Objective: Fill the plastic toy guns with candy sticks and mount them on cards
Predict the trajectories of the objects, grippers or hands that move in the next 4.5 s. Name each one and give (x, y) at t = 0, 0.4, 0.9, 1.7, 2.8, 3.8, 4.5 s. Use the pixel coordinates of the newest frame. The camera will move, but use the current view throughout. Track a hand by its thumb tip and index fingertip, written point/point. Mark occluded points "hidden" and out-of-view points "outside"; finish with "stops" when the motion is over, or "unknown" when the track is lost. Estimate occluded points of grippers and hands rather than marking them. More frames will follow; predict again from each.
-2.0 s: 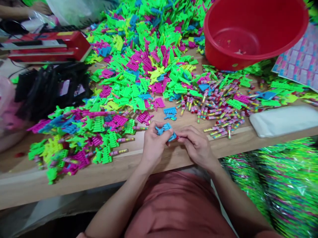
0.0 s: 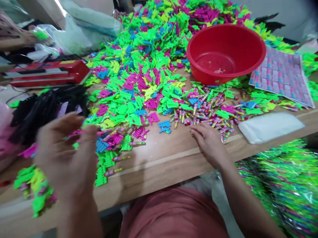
blue plastic toy gun: (165, 126) (166, 126) (167, 139) (162, 141) (161, 148) (162, 150) (163, 153)
pink wrapped candy stick: hidden (191, 134) (186, 134) (175, 145) (172, 153) (174, 156) (173, 158)
left hand: (107, 128)/(95, 116) (170, 131)/(164, 126) (169, 139)/(164, 131) (166, 136)/(161, 136) (167, 143)/(161, 142) (167, 140)/(162, 143) (168, 143)/(163, 147)
right hand: (192, 131)/(188, 128) (190, 137)/(188, 135) (185, 136)/(182, 131) (176, 148)/(168, 140) (174, 154)/(166, 150) (175, 157)/(164, 148) (175, 158)/(162, 148)

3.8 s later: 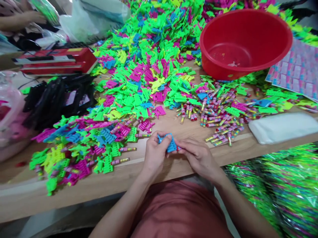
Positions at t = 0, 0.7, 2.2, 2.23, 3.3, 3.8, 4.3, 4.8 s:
blue plastic toy gun: (168, 143) (169, 146) (101, 130) stops
magenta plastic toy gun: (160, 111) (160, 111) (160, 111) (160, 111) (172, 126) (176, 133) (168, 132) (170, 132)
pink wrapped candy stick: hidden hidden hidden hidden (190, 131) (189, 134) (182, 136) (184, 138)
left hand: (174, 133)/(168, 136) (175, 137)/(169, 140) (137, 101)/(130, 94) (137, 101)/(130, 94) (178, 125)/(178, 124) (176, 135)/(170, 129) (175, 135)/(167, 130) (177, 134)/(168, 127)
right hand: (181, 151)/(170, 142) (181, 152)/(169, 141) (204, 137)/(204, 137) (202, 137)/(202, 137) (192, 132)/(186, 128) (185, 137)/(181, 137) (184, 139)/(177, 132) (184, 142)/(179, 135)

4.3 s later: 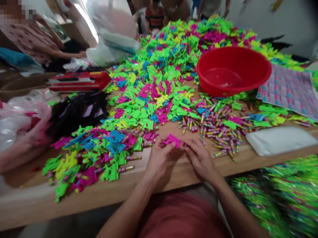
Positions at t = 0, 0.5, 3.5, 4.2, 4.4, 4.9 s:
magenta plastic toy gun: (172, 141) (174, 142) (168, 152) hidden hidden hidden
magenta plastic toy gun: (162, 118) (162, 118) hidden hidden hidden (177, 130)
pink wrapped candy stick: (185, 145) (186, 147) (177, 153) hidden hidden hidden
pink wrapped candy stick: hidden hidden hidden (202, 143) (201, 145) (189, 143)
left hand: (178, 144)/(171, 139) (180, 143)/(172, 137) (177, 148)/(171, 148) (164, 117)/(163, 112) (164, 120)/(161, 117) (183, 131)/(174, 127)
right hand: (187, 148)/(180, 142) (186, 150)/(181, 144) (177, 153)/(171, 150) (201, 144)/(199, 140) (200, 145)/(197, 144) (190, 146)/(185, 141)

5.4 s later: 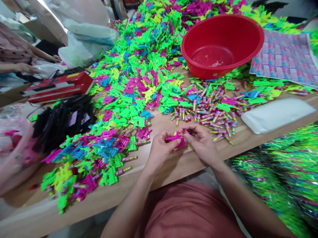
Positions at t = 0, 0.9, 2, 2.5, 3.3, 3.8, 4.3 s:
magenta plastic toy gun: (176, 139) (171, 136) (170, 140) (172, 146) (172, 151) (161, 148) hidden
pink wrapped candy stick: (186, 131) (184, 137) (182, 144) (183, 149) (181, 151) (173, 145) hidden
left hand: (183, 138)/(174, 138) (175, 136)/(168, 135) (176, 137)/(169, 136) (179, 142)/(172, 142) (178, 145)/(174, 146) (166, 141)/(160, 138) (134, 122)/(130, 119)
right hand: (184, 134)/(183, 130) (182, 139)/(179, 134) (182, 147)/(176, 142) (182, 151)/(178, 151) (182, 155)/(174, 149) (184, 150)/(178, 142) (205, 129)/(202, 126)

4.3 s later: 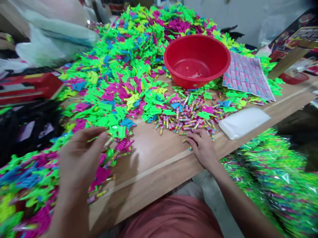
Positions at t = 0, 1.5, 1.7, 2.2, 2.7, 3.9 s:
green plastic toy gun: hidden (155, 138) (154, 143) (149, 145) (149, 148) (145, 161)
pink wrapped candy stick: (186, 140) (167, 140) (167, 143) (164, 150) (163, 154) (157, 166)
left hand: (109, 137)/(105, 132) (162, 143)/(152, 137) (163, 149)/(152, 137) (158, 143)/(150, 144) (159, 148)/(147, 144) (150, 155)/(144, 155)
right hand: (189, 138)/(186, 136) (165, 143)/(164, 140) (166, 146)/(165, 142) (164, 153)/(158, 147) (165, 153)/(159, 153) (161, 165)/(148, 161)

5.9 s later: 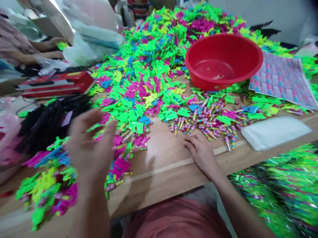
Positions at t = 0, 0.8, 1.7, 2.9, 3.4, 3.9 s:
pink wrapped candy stick: hidden (189, 136) (180, 143) (181, 149) (176, 146) (182, 149)
left hand: (129, 122)/(121, 113) (162, 116)/(162, 114) (175, 138)/(163, 128) (171, 138)/(163, 136) unknown
right hand: (186, 141)/(184, 140) (187, 137)/(183, 131) (178, 147)/(171, 140) (178, 153)/(172, 146) (175, 147)/(171, 143) (180, 152)/(173, 145)

